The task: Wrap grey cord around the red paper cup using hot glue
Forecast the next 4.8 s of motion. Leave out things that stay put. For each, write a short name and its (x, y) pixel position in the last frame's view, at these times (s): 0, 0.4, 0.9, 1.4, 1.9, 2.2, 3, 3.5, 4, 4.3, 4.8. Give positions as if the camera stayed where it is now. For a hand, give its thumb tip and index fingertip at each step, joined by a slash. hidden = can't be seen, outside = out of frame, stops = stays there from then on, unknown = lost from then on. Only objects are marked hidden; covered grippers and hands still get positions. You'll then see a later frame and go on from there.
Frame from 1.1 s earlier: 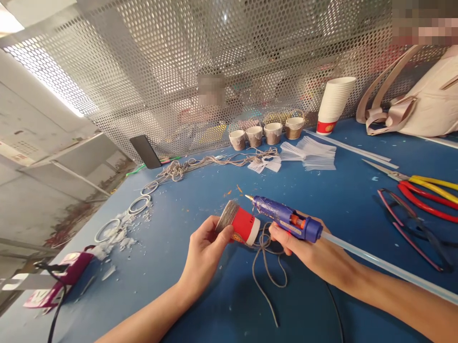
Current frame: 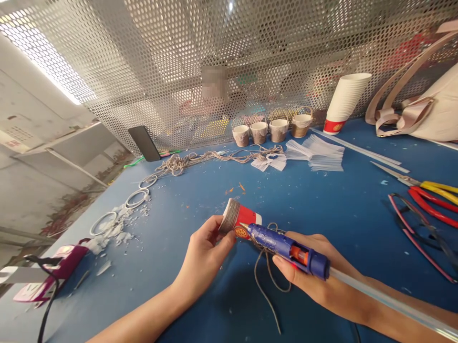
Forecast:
blue hot glue gun: (286, 250) (284, 258) (288, 249) (288, 253) (290, 250) (287, 257) (297, 239) (299, 233) (298, 247) (300, 237) (297, 225)
left hand: (238, 231)/(238, 229) (237, 232)/(240, 230) (237, 233)/(240, 234) (233, 235)/(235, 236) (231, 235)/(234, 236) (231, 235)/(234, 236) (228, 236)/(230, 238) (227, 235)/(229, 235) (228, 236)/(230, 237) (227, 235)/(228, 236) (223, 234)/(224, 231)
right hand: (278, 256)/(286, 270) (282, 264)/(286, 274) (282, 257)/(289, 267) (279, 258)/(288, 269) (281, 256)/(291, 268) (280, 262)/(287, 274) (283, 247)/(296, 264) (282, 244)/(306, 267) (281, 253)/(300, 272) (281, 247)/(310, 271) (281, 231)/(312, 260)

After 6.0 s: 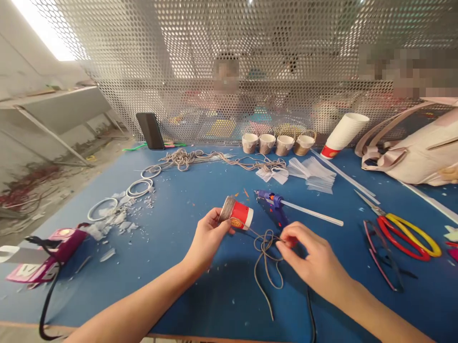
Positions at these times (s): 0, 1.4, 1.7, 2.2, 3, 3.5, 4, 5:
red paper cup: (238, 214) (243, 234) (245, 238) (246, 241) (246, 243) (248, 236) (249, 240) (251, 235)
grey cord: (266, 252) (258, 267) (258, 267) (260, 267) (262, 268) stops
left hand: (234, 221)/(234, 220) (246, 244)/(246, 244) (247, 241)/(244, 246) (247, 242)/(242, 249) (243, 238)/(245, 244) (242, 241)/(243, 246) (244, 237)/(250, 243) (248, 245)/(248, 248)
right hand: (282, 238)/(284, 244) (254, 237)/(251, 246) (255, 235)/(252, 242) (255, 235)/(253, 244) (257, 235)/(254, 243) stops

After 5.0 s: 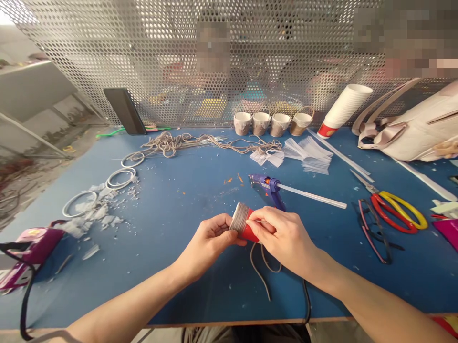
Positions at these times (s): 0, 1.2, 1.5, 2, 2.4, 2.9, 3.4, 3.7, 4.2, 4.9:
red paper cup: (245, 223) (247, 230) (247, 231) (241, 225) (238, 213) (241, 215) (237, 211) (234, 207) (235, 208) (236, 210)
blue hot glue gun: (269, 187) (269, 187) (269, 187) (269, 187) (269, 187) (269, 186) (282, 199) (276, 230) (273, 234) (274, 236)
left hand: (242, 233)/(243, 236) (238, 233)/(245, 232) (243, 234)/(242, 234) (243, 230)/(235, 237) (236, 222)/(232, 227) (239, 225)/(234, 228) (234, 221)/(230, 224) (231, 216)/(229, 220) (232, 218)/(230, 223) (232, 221)/(232, 224)
right hand: (253, 221)/(251, 229) (254, 216)/(252, 224) (255, 216)/(252, 224) (251, 227)/(249, 228) (290, 304)/(276, 272) (268, 199)/(267, 191) (276, 213)/(270, 211) (268, 237)/(273, 237) (267, 238)/(270, 239) (269, 240)/(273, 243)

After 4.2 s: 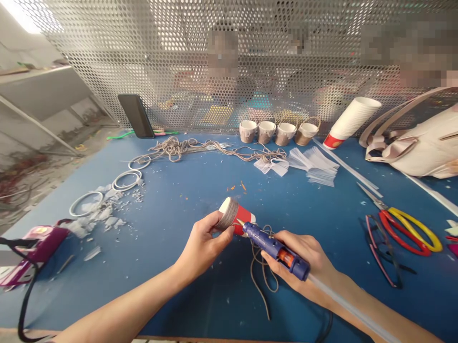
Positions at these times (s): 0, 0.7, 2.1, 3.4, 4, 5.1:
blue hot glue gun: (276, 250) (277, 252) (286, 243) (290, 228) (279, 195) (281, 197)
left hand: (234, 227)/(232, 232) (233, 230)/(233, 234) (232, 232)/(235, 229) (230, 234)/(233, 230) (230, 219)/(229, 218) (237, 235)/(238, 238)
right hand: (269, 252)/(272, 253) (271, 254)/(275, 257) (273, 247)/(286, 257) (278, 235)/(292, 250) (272, 199)/(274, 200) (251, 238)/(252, 238)

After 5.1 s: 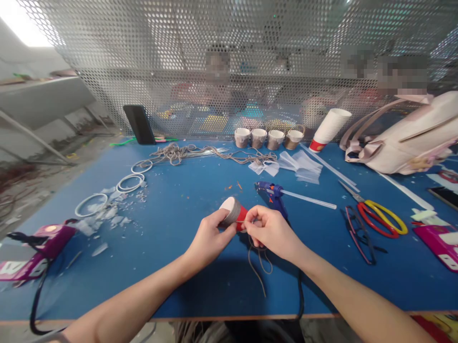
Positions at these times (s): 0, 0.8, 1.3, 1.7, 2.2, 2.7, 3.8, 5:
red paper cup: (235, 214) (239, 224) (241, 226) (242, 227) (246, 218) (248, 226) stops
left hand: (235, 225)/(236, 228) (235, 229)/(238, 232) (235, 225)/(237, 232) (232, 218)/(234, 231) (236, 222)/(242, 227) (237, 223)/(243, 227) (244, 229)/(240, 231) (238, 226)/(241, 231)
right hand: (248, 226)/(248, 226) (249, 220)/(246, 226) (251, 217)/(249, 223) stops

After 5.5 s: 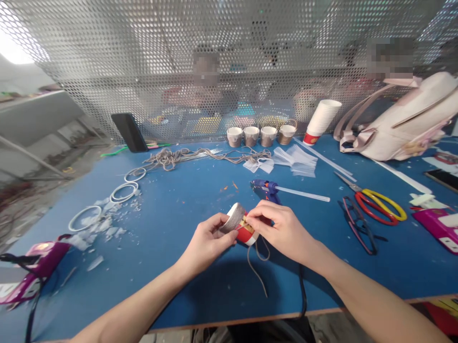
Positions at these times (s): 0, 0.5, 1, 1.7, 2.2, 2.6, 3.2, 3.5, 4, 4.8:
red paper cup: (241, 225) (235, 212) (233, 212) (241, 221) (251, 236) (252, 233) (252, 230) (244, 227) stops
blue hot glue gun: (268, 190) (268, 190) (267, 190) (260, 210) (262, 210) (265, 207) (270, 208) (267, 226) (267, 224) (270, 227)
left hand: (240, 231)/(236, 231) (234, 228)/(232, 220) (232, 223)/(230, 222) (235, 233)/(241, 223) (244, 240)/(252, 234) (242, 232)/(251, 230) (248, 235)/(248, 229) (248, 232)/(244, 230) (249, 230)/(247, 227) (248, 228)/(250, 223)
right hand: (249, 220)/(247, 228) (284, 228)/(280, 232) (264, 201)/(265, 196) (253, 221)/(256, 217) (256, 219)/(258, 216) (259, 217)/(261, 214) (259, 216)/(264, 216) (255, 233)/(259, 231) (256, 232)/(258, 230) (256, 236)/(259, 235)

